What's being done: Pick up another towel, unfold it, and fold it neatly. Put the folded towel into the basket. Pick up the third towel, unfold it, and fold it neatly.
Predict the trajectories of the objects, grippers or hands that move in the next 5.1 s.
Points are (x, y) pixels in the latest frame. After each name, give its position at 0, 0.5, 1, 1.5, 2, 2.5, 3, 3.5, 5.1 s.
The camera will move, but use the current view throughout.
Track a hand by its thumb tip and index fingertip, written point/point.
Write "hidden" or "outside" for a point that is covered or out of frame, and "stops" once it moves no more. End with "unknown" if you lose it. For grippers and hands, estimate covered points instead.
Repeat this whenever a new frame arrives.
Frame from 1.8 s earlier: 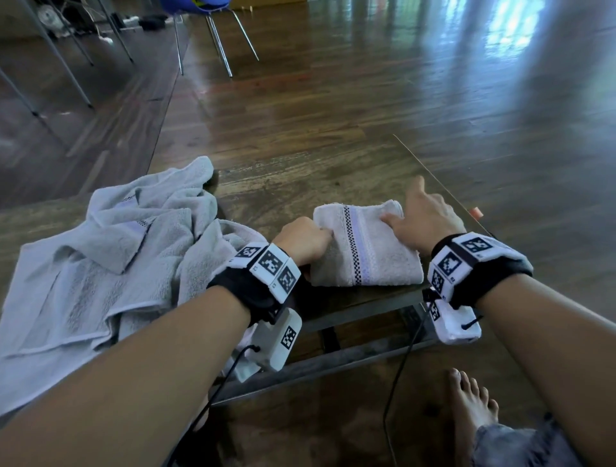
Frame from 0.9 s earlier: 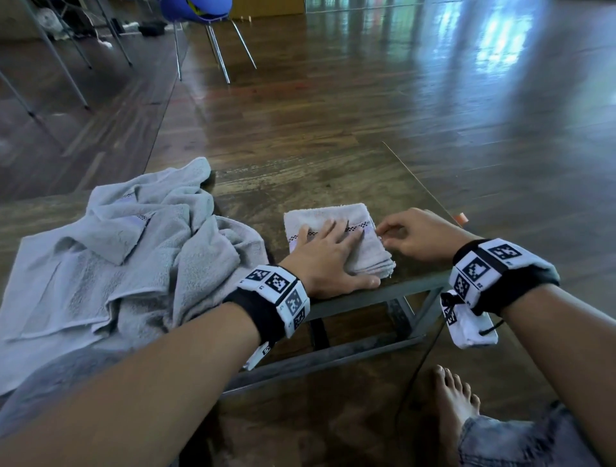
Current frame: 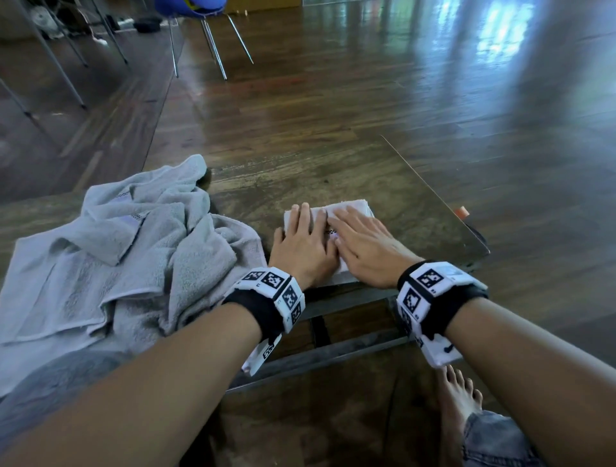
light grey towel with checkered stripe: (332, 241) (330, 242) (328, 241) (326, 219) (123, 165) outside outside outside hidden
light grey towel with checkered stripe: (210, 262) (210, 262) (210, 262) (210, 262) (210, 262) (210, 262) hidden hidden (239, 287)
left hand: (332, 234)/(321, 209) (326, 232)/(305, 207) (318, 222)/(280, 221) (312, 197)/(307, 195) (45, 141)/outside outside outside outside (233, 261)/(225, 252)
right hand: (337, 238)/(330, 217) (335, 234)/(337, 208) (335, 239)/(349, 206) (331, 178)/(358, 167) (190, 155)/(203, 77) outside outside outside (268, 246)/(265, 251)

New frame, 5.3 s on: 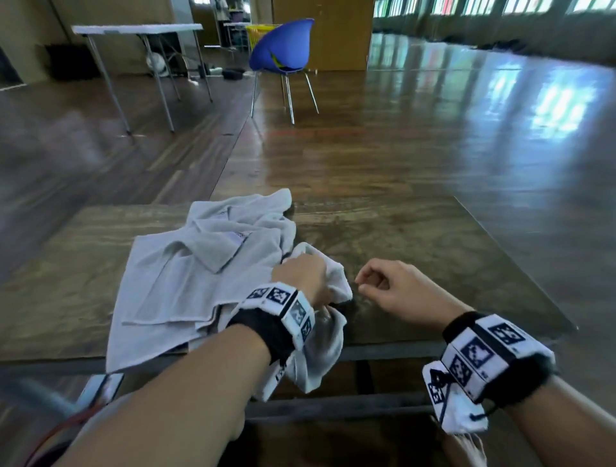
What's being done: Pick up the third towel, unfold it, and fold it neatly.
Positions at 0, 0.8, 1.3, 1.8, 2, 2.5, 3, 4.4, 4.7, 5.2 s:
light grey towel with checkered stripe: (322, 313) (395, 190) (385, 224) (380, 231) (383, 233) (376, 254) (367, 254) (393, 269) (397, 280) (404, 271)
left hand: (325, 281)/(317, 285) (366, 198)/(362, 209) (354, 185)/(349, 215) (354, 185)/(348, 213) (378, 186)/(359, 198) (372, 232)/(372, 252) (337, 265)/(327, 259) (355, 277)/(360, 273) (376, 256)/(373, 248) (369, 241)/(352, 236)
right hand: (358, 289)/(358, 287) (387, 211)/(410, 166) (434, 192)/(423, 219) (432, 184)/(416, 203) (444, 179)/(419, 189) (387, 243)/(404, 240) (394, 256)/(392, 246) (351, 303)/(387, 310) (390, 253)/(372, 249) (430, 237)/(418, 239)

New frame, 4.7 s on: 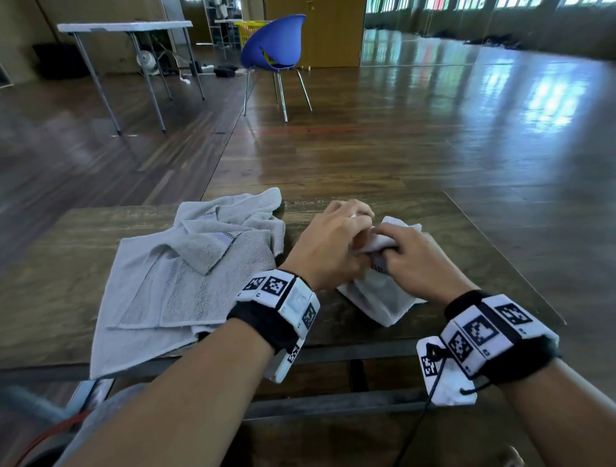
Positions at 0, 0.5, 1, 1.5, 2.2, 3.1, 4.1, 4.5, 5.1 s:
light grey towel with checkered stripe: (382, 281) (388, 270) (396, 271) (398, 262) (373, 314) (364, 162) (396, 254) (387, 275) (384, 300)
left hand: (364, 256)/(359, 248) (357, 241)/(338, 236) (363, 235)/(326, 246) (326, 201)/(323, 218) (363, 287)/(347, 289) (301, 135)/(307, 137) (315, 257)/(305, 273) (317, 253)/(299, 269) (317, 287)/(310, 294)
right hand: (378, 252)/(359, 249) (417, 235)/(405, 237) (428, 234)/(418, 234) (462, 246)/(463, 260) (389, 275)/(383, 282) (439, 131)/(437, 117) (492, 272)/(495, 282) (466, 269)/(472, 285) (446, 286)/(463, 299)

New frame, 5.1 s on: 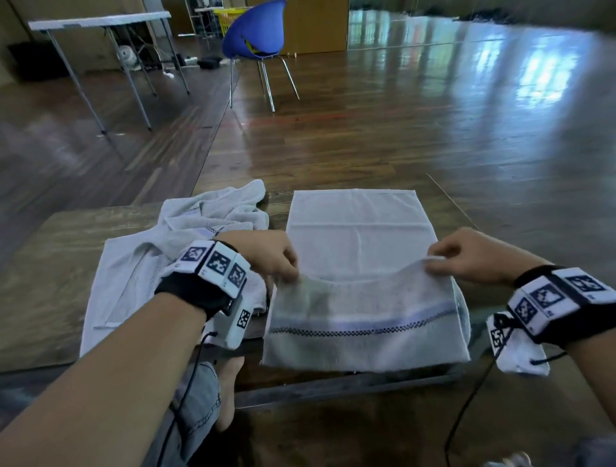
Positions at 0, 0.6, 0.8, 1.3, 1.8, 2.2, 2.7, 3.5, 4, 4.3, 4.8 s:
light grey towel with checkered stripe: (364, 284) (362, 279) (360, 283) (364, 291) (358, 272) (356, 277) (359, 275) (365, 212) (360, 207) (369, 246) (373, 260)
left hand: (298, 275)/(290, 282) (299, 268)/(288, 271) (291, 247)/(286, 253) (293, 262)/(284, 265) (287, 224)/(283, 234) (292, 239)/(290, 243) (287, 233)/(288, 233) (290, 144)/(288, 151) (289, 225)/(286, 228) (298, 265)/(289, 268) (303, 229)/(296, 232)
right hand: (423, 266)/(439, 278) (420, 266)/(428, 274) (423, 244)/(431, 255) (435, 252)/(440, 260) (416, 214)/(418, 222) (402, 233)/(407, 236) (426, 224)/(425, 227) (449, 154)/(447, 153) (451, 232)/(449, 230) (464, 270)/(472, 271) (445, 236)/(449, 241)

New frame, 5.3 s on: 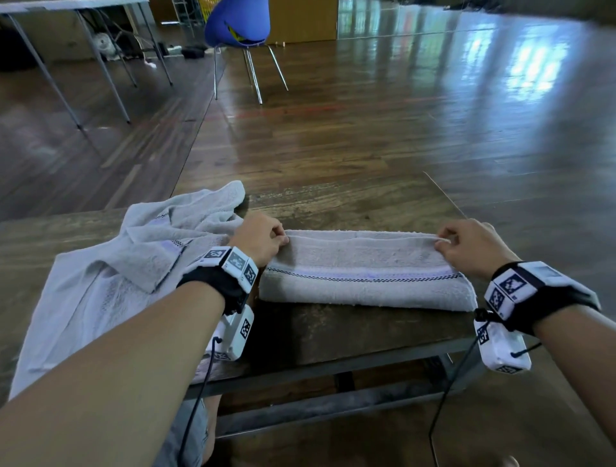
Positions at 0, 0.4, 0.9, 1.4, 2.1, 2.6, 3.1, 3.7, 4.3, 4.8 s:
light grey towel with checkered stripe: (366, 270) (366, 262) (361, 230) (357, 252) (354, 238) (355, 252) (358, 256) (358, 254) (358, 260) (357, 286)
left hand: (288, 237)/(282, 242) (286, 217)/(285, 223) (266, 240)/(267, 238) (278, 266)/(252, 268) (267, 191)/(260, 187) (267, 268)/(259, 256) (298, 261)/(298, 252) (328, 277)/(316, 273) (323, 291)/(317, 285) (346, 300)/(340, 283)
right hand: (435, 241)/(435, 246) (442, 228)/(440, 228) (460, 244)/(459, 235) (447, 261)/(459, 283) (448, 179)/(451, 190) (450, 262)/(465, 269) (432, 254)/(437, 253) (397, 272)/(399, 274) (396, 295)/(400, 293) (365, 296)/(366, 287)

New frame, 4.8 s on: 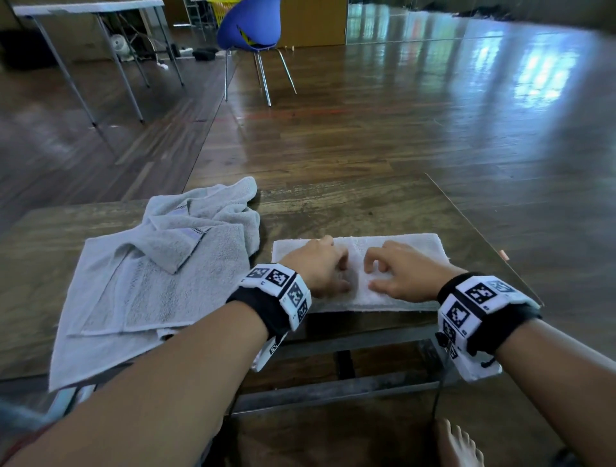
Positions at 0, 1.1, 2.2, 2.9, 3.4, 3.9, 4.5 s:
light grey towel with checkered stripe: (359, 272) (368, 281) (359, 266) (352, 295) (350, 287) (346, 288) (369, 276)
left hand: (349, 285)/(343, 270) (343, 316)/(323, 250) (304, 296)/(331, 290) (328, 265)/(310, 275) (308, 254)/(296, 260) (321, 239)/(307, 235) (355, 279)/(351, 255)
right hand: (366, 281)/(367, 273) (412, 299)/(431, 248) (397, 297)/(372, 271) (380, 286)/(378, 283) (375, 257)/(376, 266) (378, 265)/(380, 257) (363, 288)/(366, 256)

